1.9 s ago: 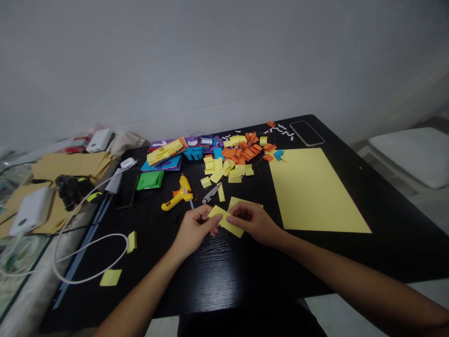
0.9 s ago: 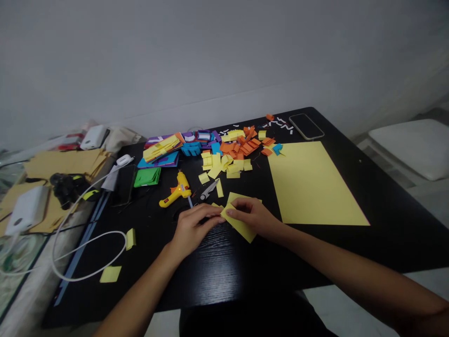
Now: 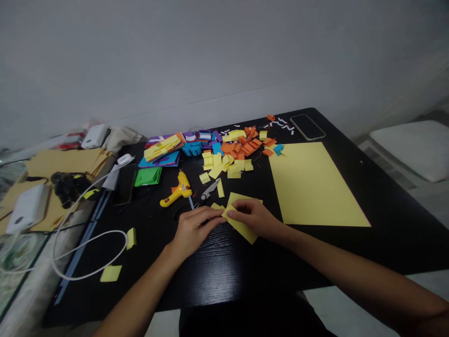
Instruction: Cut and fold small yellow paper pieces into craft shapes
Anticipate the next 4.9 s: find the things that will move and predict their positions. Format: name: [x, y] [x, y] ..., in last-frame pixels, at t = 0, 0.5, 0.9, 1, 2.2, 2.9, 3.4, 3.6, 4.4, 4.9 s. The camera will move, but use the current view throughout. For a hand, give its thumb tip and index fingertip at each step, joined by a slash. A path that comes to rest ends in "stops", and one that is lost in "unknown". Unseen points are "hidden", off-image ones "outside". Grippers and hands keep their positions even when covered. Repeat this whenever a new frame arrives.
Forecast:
folded yellow paper strip: [239, 224] [236, 223] [235, 223] [236, 224] [221, 212] [222, 211] [229, 219] [218, 211] [224, 217] [216, 206]
left hand: [224, 220]/[227, 214] [220, 214]/[220, 220] [220, 214]/[220, 220] [221, 215]/[221, 222] [208, 200]/[207, 205] [213, 205]/[211, 208] [218, 213]/[217, 215] [207, 202]/[206, 205] [220, 210]/[218, 213] [202, 199]/[200, 202]
right hand: [226, 213]/[232, 220] [226, 212]/[229, 217] [226, 211]/[227, 215] [226, 210]/[228, 214] [229, 206]/[229, 212] [231, 206]/[231, 210] [228, 214]/[230, 216] [232, 206]/[234, 209] [227, 212]/[228, 214] [235, 197]/[237, 200]

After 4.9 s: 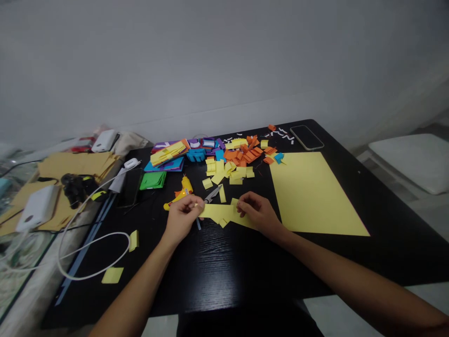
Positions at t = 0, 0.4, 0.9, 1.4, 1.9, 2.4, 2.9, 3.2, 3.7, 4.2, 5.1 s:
folded yellow paper strip: [218, 212] [223, 224] [224, 215] [224, 210] [224, 210] [225, 208] [225, 209] [225, 210] [226, 213] [226, 211] [225, 218]
left hand: [205, 204]/[203, 207] [221, 218]/[221, 221] [211, 207]/[209, 210] [208, 203]/[207, 208] [218, 216]/[218, 203] [218, 217]/[218, 204] [219, 217]/[218, 204] [217, 212]/[219, 205] [215, 208]/[213, 199] [219, 214]/[219, 208] [222, 217]/[224, 216]
right hand: [237, 203]/[239, 206] [227, 220]/[230, 224] [232, 209]/[234, 213] [233, 206]/[234, 202] [232, 207]/[231, 203] [232, 207]/[231, 202] [229, 219]/[229, 202] [229, 218]/[228, 205] [233, 209]/[232, 199] [231, 213]/[231, 207] [230, 216]/[229, 214]

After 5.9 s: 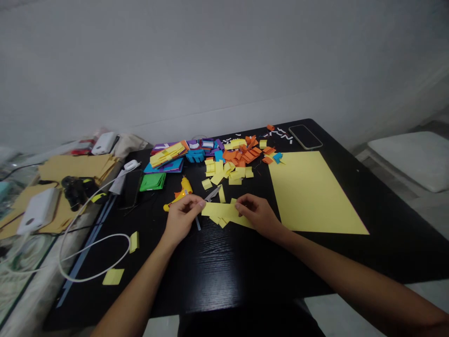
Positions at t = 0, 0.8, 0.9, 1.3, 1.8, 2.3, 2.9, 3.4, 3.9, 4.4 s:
folded yellow paper strip: [219, 211] [225, 211] [225, 211] [224, 211] [225, 210] [224, 214] [225, 216] [222, 216] [222, 219] [223, 220]
left hand: [204, 202]/[203, 205] [210, 203]/[210, 204] [216, 211]/[213, 200] [222, 222]/[220, 210] [221, 218]/[219, 210] [218, 213]/[219, 215] [222, 216]/[224, 211] [219, 213]/[224, 209] [222, 217]/[229, 212] [222, 216]/[227, 214]
right hand: [234, 204]/[236, 207] [229, 220]/[232, 210] [229, 220]/[231, 211] [227, 225]/[231, 209] [228, 222]/[231, 209] [230, 215]/[230, 210] stops

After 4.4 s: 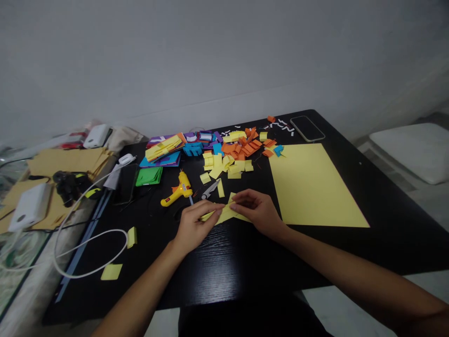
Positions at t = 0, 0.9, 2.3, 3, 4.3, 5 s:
folded yellow paper strip: [222, 214] [226, 218] [232, 232] [237, 235] [226, 211] [225, 218]
left hand: [220, 211]/[226, 208] [223, 214]/[225, 209] [230, 216]/[226, 221] [225, 217]/[228, 213] [213, 203]/[210, 207] [229, 218]/[223, 225]
right hand: [230, 208]/[232, 201] [230, 203]/[231, 202] [228, 212]/[227, 211] [226, 217]/[224, 219] [226, 215]/[230, 221] [227, 215]/[234, 203]

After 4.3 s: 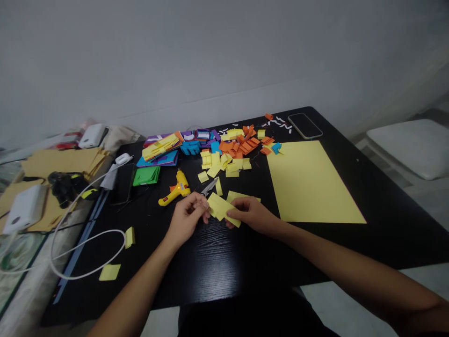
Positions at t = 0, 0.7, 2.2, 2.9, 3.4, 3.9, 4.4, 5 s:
folded yellow paper strip: [224, 210] [223, 216] [214, 227] [212, 227] [214, 230] [217, 226] [219, 227] [221, 197]
left hand: [211, 202]/[209, 206] [227, 216]/[222, 224] [226, 214]/[223, 219] [225, 211]/[220, 219] [224, 211]/[221, 219] [226, 211]/[224, 216] [232, 214]/[229, 221] [213, 202]/[210, 209]
right hand: [224, 214]/[228, 219] [225, 213]/[232, 201] [226, 216]/[226, 215] [224, 217]/[225, 213] [225, 214]/[228, 217] [227, 209]/[230, 213] [225, 211]/[228, 215] [234, 190]/[238, 194]

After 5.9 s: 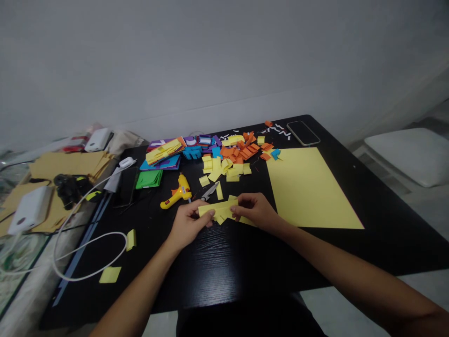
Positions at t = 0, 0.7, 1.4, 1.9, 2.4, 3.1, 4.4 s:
folded yellow paper strip: [218, 211] [216, 211] [219, 200] [221, 199] [222, 201] [217, 212] [225, 210]
left hand: [214, 210]/[213, 214] [216, 212]/[214, 216] [206, 204]/[204, 206] [211, 208]/[207, 201] [211, 203]/[208, 207] [221, 212]/[223, 208] [223, 214]/[225, 205]
right hand: [228, 211]/[234, 213] [228, 212]/[235, 213] [230, 202]/[236, 201] [230, 209]/[233, 197] [232, 201]/[235, 202] [228, 209]/[230, 202] [229, 211]/[231, 205]

